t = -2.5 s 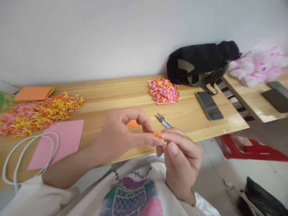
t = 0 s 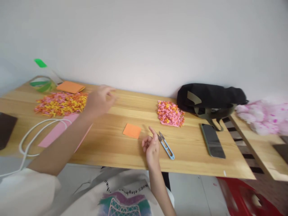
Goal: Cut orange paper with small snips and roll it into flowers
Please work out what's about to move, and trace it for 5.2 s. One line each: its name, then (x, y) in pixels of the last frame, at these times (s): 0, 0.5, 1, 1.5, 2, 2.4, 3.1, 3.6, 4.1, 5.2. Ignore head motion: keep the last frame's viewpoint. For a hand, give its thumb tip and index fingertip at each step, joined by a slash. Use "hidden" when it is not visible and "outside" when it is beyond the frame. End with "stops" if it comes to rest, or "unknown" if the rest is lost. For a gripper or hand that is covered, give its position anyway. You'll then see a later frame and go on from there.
light blue thread snips: (166, 146) (166, 146) (166, 146) (166, 146) (166, 146) (166, 146) (164, 142) (152, 128) (137, 125) (138, 123)
narrow orange paper strip: hidden hidden (136, 131) (140, 126) (140, 127) (141, 128) (142, 124) (139, 115) (139, 113) (140, 117)
left hand: (118, 95)/(116, 91) (138, 120)/(138, 114) (138, 120)/(139, 114) (142, 125)/(135, 129) (140, 126)/(131, 128) (139, 127)/(136, 129) (139, 124)/(135, 126) (137, 115)/(135, 120) (138, 114)/(136, 118) (139, 117)/(136, 120)
right hand: (155, 135)/(148, 127) (138, 137)/(139, 130) (137, 135)/(136, 131) (141, 131)/(142, 125) (144, 129)/(141, 132) (143, 130)/(142, 134) (164, 150)/(166, 136) (150, 130)/(148, 129) (138, 121)/(136, 131) (139, 121)/(136, 125)

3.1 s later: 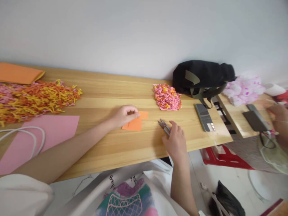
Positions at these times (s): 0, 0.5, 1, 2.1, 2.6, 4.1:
light blue thread snips: (166, 128) (155, 118) (138, 117) (139, 115) stops
narrow orange paper strip: (143, 115) (138, 104) (137, 103) (139, 108) (139, 108) (137, 107)
left hand: (140, 115)/(135, 118) (136, 105)/(133, 111) (136, 104)/(134, 109) (138, 108)/(135, 112) stops
right hand: (167, 136)/(167, 122) (153, 121)/(149, 119) (140, 113)/(137, 123) (141, 112)/(135, 117) stops

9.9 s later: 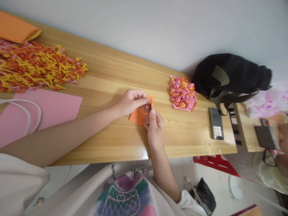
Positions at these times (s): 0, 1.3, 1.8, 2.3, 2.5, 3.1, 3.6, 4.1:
light blue thread snips: (150, 109) (150, 109) (150, 109) (150, 109) (150, 109) (150, 109) (150, 110) (162, 107)
right hand: (153, 109)/(145, 113) (153, 108)/(144, 114) (153, 109)/(144, 113) (153, 108)/(145, 115) (154, 108)/(145, 114) (153, 109)/(144, 115) (152, 108)/(145, 115) (155, 106)/(154, 103)

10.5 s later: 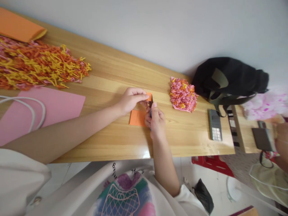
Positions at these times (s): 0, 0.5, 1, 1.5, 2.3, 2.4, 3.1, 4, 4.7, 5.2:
light blue thread snips: (151, 107) (151, 107) (151, 108) (159, 110) (180, 133) stops
right hand: (154, 99)/(149, 112) (154, 98)/(149, 112) (154, 99)/(149, 112) (159, 105)/(153, 112) unknown

